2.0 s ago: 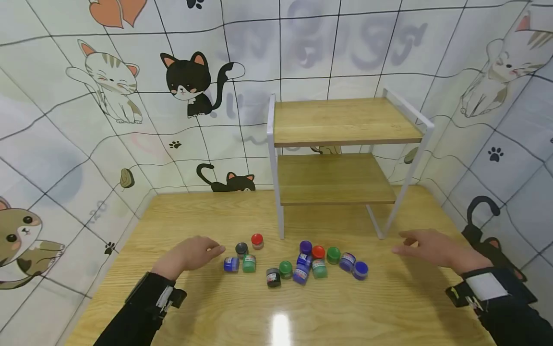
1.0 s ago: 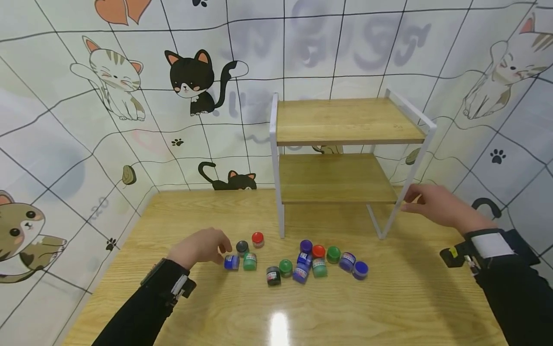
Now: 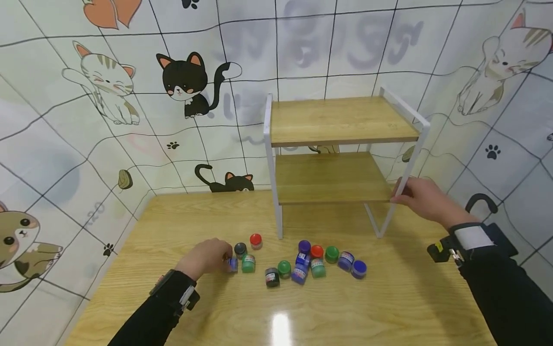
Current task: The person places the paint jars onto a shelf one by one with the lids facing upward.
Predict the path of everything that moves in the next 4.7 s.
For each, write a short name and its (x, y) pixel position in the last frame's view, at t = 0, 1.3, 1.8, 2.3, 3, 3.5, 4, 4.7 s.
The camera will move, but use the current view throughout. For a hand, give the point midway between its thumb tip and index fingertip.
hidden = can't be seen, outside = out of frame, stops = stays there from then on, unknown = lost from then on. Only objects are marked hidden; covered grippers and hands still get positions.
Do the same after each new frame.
blue paint jar: (232, 264) (224, 266) (225, 267) (227, 267) (231, 255) (245, 249) (268, 232) (291, 206)
left hand: (235, 266) (233, 266) (234, 266) (234, 267) (238, 254) (252, 249) (276, 233) (301, 208)

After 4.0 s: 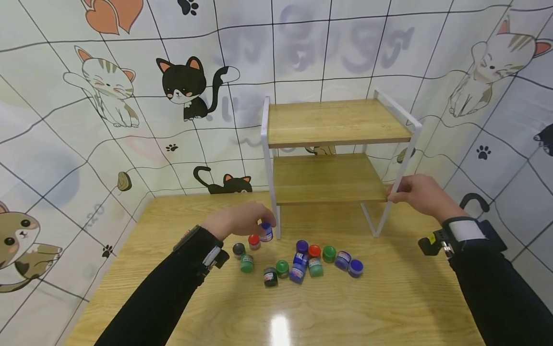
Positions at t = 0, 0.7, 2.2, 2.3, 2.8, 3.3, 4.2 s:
blue paint jar: (265, 232) (288, 205) (284, 121) (282, 122) (280, 122) stops
left hand: (273, 233) (298, 207) (294, 114) (292, 114) (288, 116) (288, 114) (263, 112)

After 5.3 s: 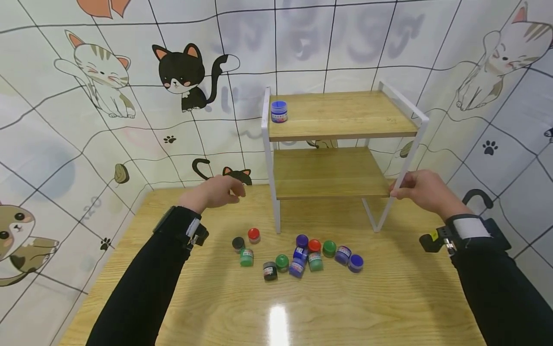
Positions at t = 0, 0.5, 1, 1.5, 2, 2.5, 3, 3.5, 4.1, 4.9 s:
black paint jar: (239, 245) (239, 245) (240, 244) (240, 242) (238, 239) (237, 235) (236, 234) (238, 233) (238, 233) (239, 221)
left hand: (245, 198) (240, 231) (242, 248) (244, 246) (244, 243) (244, 240) (244, 236) (245, 236) (245, 234) (247, 220)

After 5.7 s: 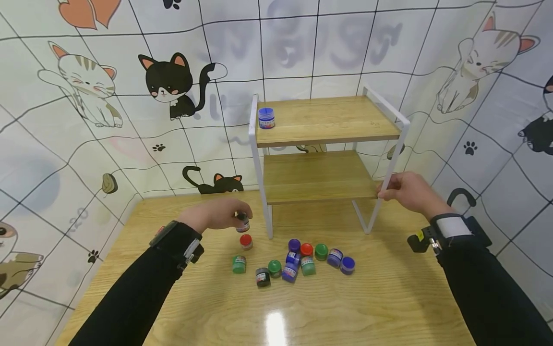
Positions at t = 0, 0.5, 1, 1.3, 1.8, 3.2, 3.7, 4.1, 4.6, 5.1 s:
black paint jar: (242, 222) (266, 214) (287, 192) (296, 170) (298, 138) (283, 118) stops
left hand: (251, 224) (275, 217) (297, 194) (307, 172) (309, 137) (293, 114) (296, 111) (300, 115) (300, 144) (298, 167)

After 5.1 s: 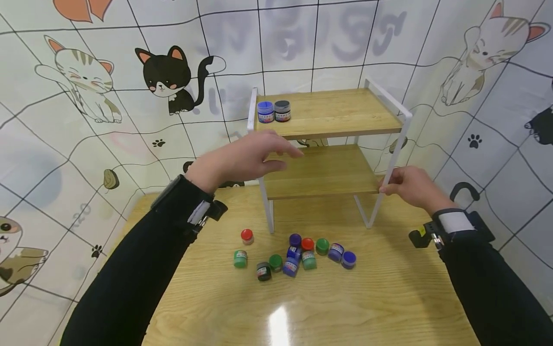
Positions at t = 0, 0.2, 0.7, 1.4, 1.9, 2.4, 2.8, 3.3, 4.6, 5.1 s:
green paint jar: (240, 259) (240, 259) (240, 259) (240, 259) (241, 259) (243, 255) (245, 254) (246, 254) (247, 253) (248, 246)
left hand: (297, 163) (293, 181) (276, 226) (257, 248) (251, 255) (253, 257) (253, 254) (251, 256) (253, 254) (255, 245)

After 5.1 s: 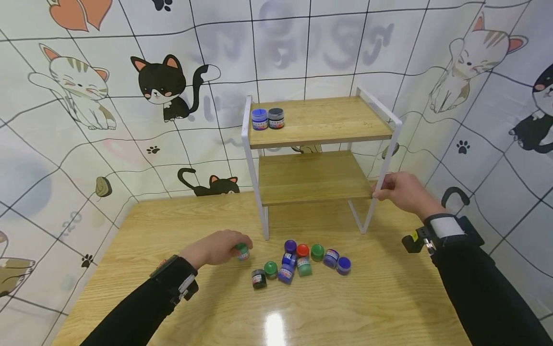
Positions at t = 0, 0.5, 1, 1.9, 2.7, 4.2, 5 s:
green paint jar: (242, 252) (245, 245) (256, 242) (282, 226) (298, 189) (294, 118) (293, 118)
left hand: (249, 251) (254, 244) (265, 243) (291, 230) (307, 192) (305, 116) (300, 114)

